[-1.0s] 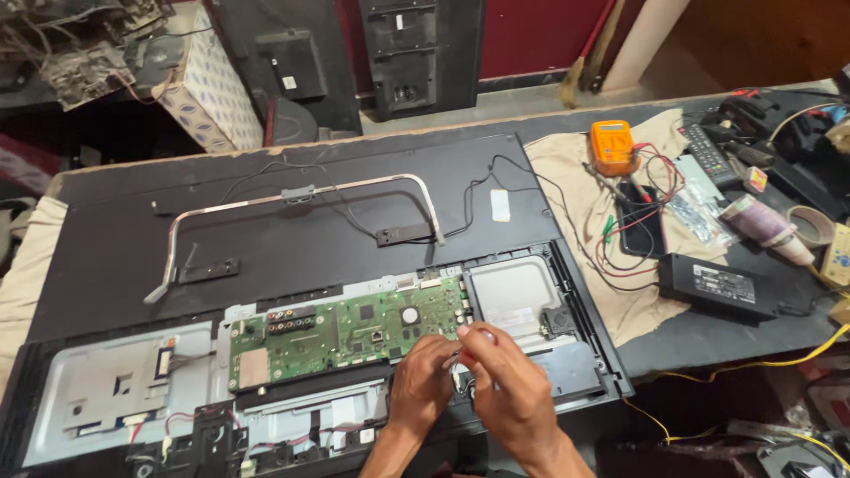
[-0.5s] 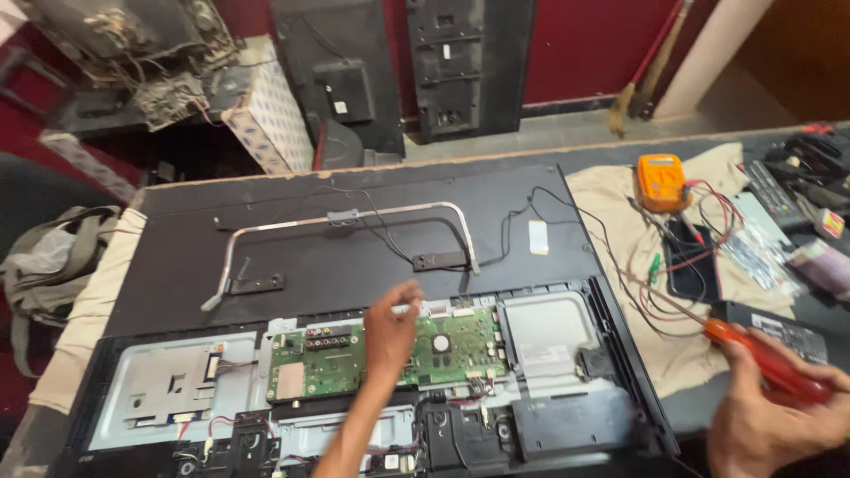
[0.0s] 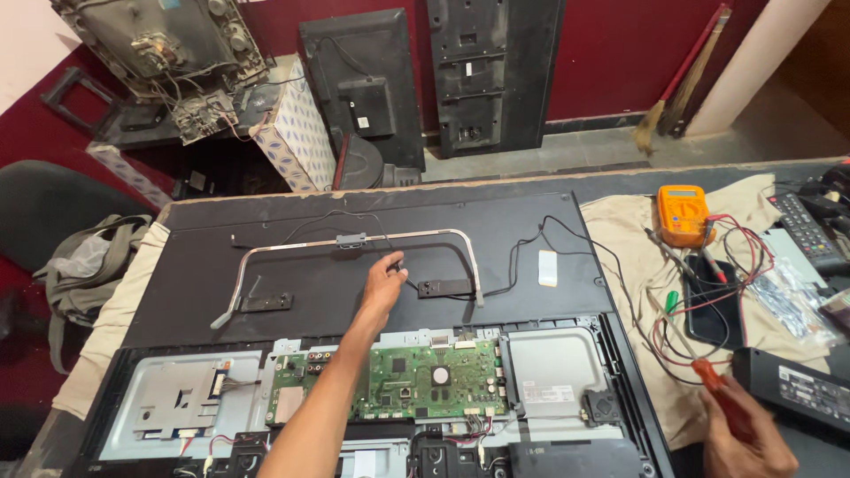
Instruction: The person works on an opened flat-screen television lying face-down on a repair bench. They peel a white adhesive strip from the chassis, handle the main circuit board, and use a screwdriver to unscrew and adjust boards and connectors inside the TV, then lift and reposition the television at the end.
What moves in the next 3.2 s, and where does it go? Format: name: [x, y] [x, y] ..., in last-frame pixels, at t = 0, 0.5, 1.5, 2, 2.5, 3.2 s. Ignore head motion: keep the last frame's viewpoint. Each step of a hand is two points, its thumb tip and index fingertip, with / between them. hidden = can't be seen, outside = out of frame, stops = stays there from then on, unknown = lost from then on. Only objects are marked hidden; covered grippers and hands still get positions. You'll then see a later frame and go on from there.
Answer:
orange-handled screwdriver: [703, 369] [682, 358] [683, 381] stops
thin black adapter cable: [513, 260] [528, 260] outside [840, 338] [829, 333] [829, 333]
left hand: [411, 265]/[406, 242] [405, 277]/[406, 254] [740, 343]/[829, 334] [573, 276]/[573, 240] [562, 279]/[567, 246] [548, 283]/[565, 249]
right hand: [707, 387]/[721, 383] [683, 387]/[688, 361] [745, 321]/[736, 303] outside [811, 373]/[821, 358] [731, 390]/[735, 372]

